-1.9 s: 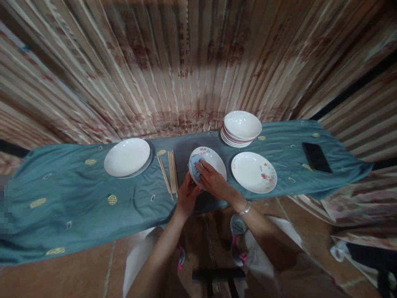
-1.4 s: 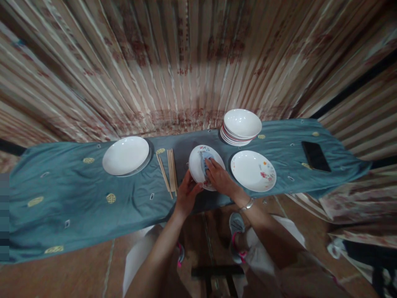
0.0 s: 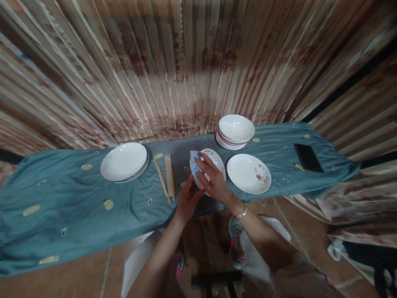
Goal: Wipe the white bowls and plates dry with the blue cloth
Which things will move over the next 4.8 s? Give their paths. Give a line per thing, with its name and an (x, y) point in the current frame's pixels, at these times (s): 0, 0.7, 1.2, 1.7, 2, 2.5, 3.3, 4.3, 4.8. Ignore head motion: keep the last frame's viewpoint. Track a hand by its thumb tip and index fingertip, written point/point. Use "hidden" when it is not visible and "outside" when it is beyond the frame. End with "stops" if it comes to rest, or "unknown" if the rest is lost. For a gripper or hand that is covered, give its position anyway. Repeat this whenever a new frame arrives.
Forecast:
blue cloth: (195, 165) (209, 154) (211, 161) (207, 174) (204, 180) (191, 180) (193, 185) (199, 162) (184, 168)
white plate with flower pattern: (210, 171) (208, 174) (202, 173) (192, 167) (193, 167) (193, 167) stops
left hand: (206, 190)/(199, 174) (206, 191)/(198, 173) (196, 188)/(189, 174) (189, 183)/(181, 169) (189, 183)/(181, 170) (185, 178)/(182, 169) (183, 179)/(183, 172) (190, 181)/(185, 170) (188, 182)/(184, 172)
right hand: (198, 173)/(192, 160) (210, 155)/(209, 148) (213, 161)/(215, 160) (208, 174)/(210, 176) (205, 182)/(204, 179) (193, 183)/(186, 175) (196, 189)/(188, 185) (202, 167)/(198, 160) (189, 175)/(181, 168)

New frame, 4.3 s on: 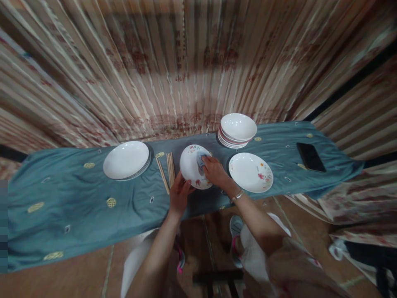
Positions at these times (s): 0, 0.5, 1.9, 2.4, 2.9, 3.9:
blue cloth: (201, 161) (186, 167) (264, 184) (280, 182) stops
white plate with flower pattern: (197, 166) (197, 167) (229, 167) (248, 169) (253, 172) (250, 170)
left hand: (192, 179)/(186, 169) (190, 180)/(186, 170) (214, 177)/(214, 171) (236, 178)/(232, 174) (241, 181)/(231, 173) (239, 178)/(230, 170)
right hand: (204, 166)/(200, 159) (191, 174)/(182, 167) (250, 167)/(250, 172) (269, 170)/(268, 174) (272, 173)/(275, 179) (271, 169)/(275, 177)

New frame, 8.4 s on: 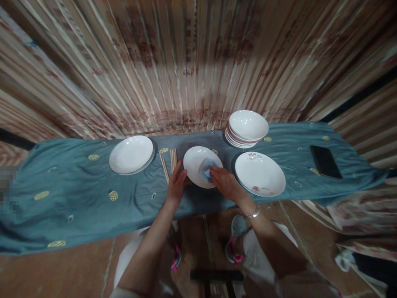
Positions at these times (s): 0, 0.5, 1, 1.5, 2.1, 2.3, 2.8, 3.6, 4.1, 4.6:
blue cloth: (208, 170) (197, 170) (199, 151) (207, 153) (213, 175) (209, 180) (199, 166) (208, 177) (198, 175) (196, 160)
left hand: (188, 169)/(183, 160) (191, 168)/(187, 159) (193, 172)/(188, 161) (192, 173)/(187, 162) (193, 171)/(188, 161) (193, 171)/(188, 161) (193, 174)/(189, 162) (192, 172)/(188, 161) (192, 173)/(190, 161) (194, 176)/(190, 162)
right hand: (214, 178)/(206, 175) (202, 179)/(192, 175) (199, 166)/(193, 157) (207, 165)/(204, 159) (217, 181)/(218, 185) (211, 185)/(211, 187) (203, 175)/(196, 169) (210, 184)/(207, 181) (198, 182)/(195, 179) (195, 167)/(193, 153)

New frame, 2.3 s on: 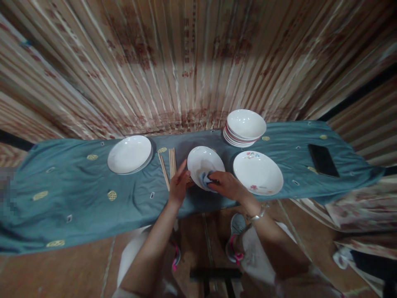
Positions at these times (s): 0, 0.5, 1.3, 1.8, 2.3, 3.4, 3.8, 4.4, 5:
blue cloth: (207, 179) (197, 165) (206, 176) (195, 174) (193, 159) (210, 159) (214, 169) (204, 184) (195, 172)
left hand: (190, 171)/(186, 161) (191, 173)/(187, 162) (190, 171)/(186, 160) (190, 173)/(187, 161) (192, 175)/(188, 161) (188, 174)/(184, 161) (189, 173)/(184, 160) (189, 173)/(186, 160) (182, 170)/(186, 161)
right hand: (209, 184)/(209, 186) (201, 174)/(194, 169) (208, 183)/(205, 180) (196, 181)/(193, 178) (193, 167)/(191, 152) (212, 164)/(210, 160) (217, 174)/(217, 175) (207, 187)/(207, 192) (191, 174)/(191, 174)

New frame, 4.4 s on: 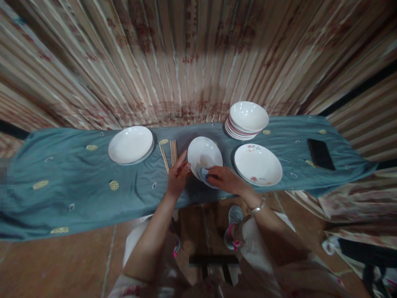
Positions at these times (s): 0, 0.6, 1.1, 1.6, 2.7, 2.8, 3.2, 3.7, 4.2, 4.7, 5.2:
blue cloth: (205, 175) (197, 163) (194, 153) (200, 172) (212, 158) (208, 153) (192, 157) (211, 173) (199, 172) (194, 153) (202, 145)
left hand: (191, 164)/(187, 151) (185, 160)/(188, 152) (183, 161)/(188, 153) (184, 162)/(187, 153) (193, 166)/(188, 153) stops
right hand: (208, 178)/(208, 183) (193, 165)/(193, 165) (189, 152)/(190, 154) (194, 176)/(195, 172) (212, 162)/(212, 161) (209, 159)/(206, 155) (198, 169)/(188, 163) (216, 176)/(209, 175) (203, 177)/(195, 176) (196, 166)/(188, 153) (201, 158)/(199, 145)

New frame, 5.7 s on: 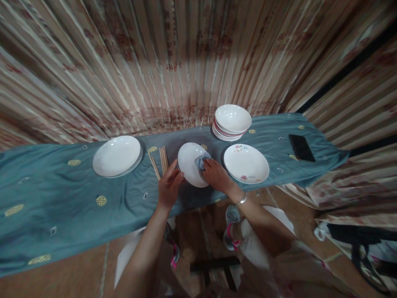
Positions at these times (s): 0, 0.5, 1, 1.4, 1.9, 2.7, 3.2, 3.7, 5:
blue cloth: (202, 164) (192, 177) (191, 162) (199, 167) (191, 177) (185, 157) (195, 148) (204, 158) (183, 171)
right hand: (202, 171)/(199, 168) (197, 183)/(191, 179) (195, 175)/(188, 162) (202, 176)/(197, 168) (197, 185)/(194, 186) (185, 167)/(183, 149) (193, 159)/(193, 145) (206, 164)/(202, 157) (186, 180)/(184, 178)

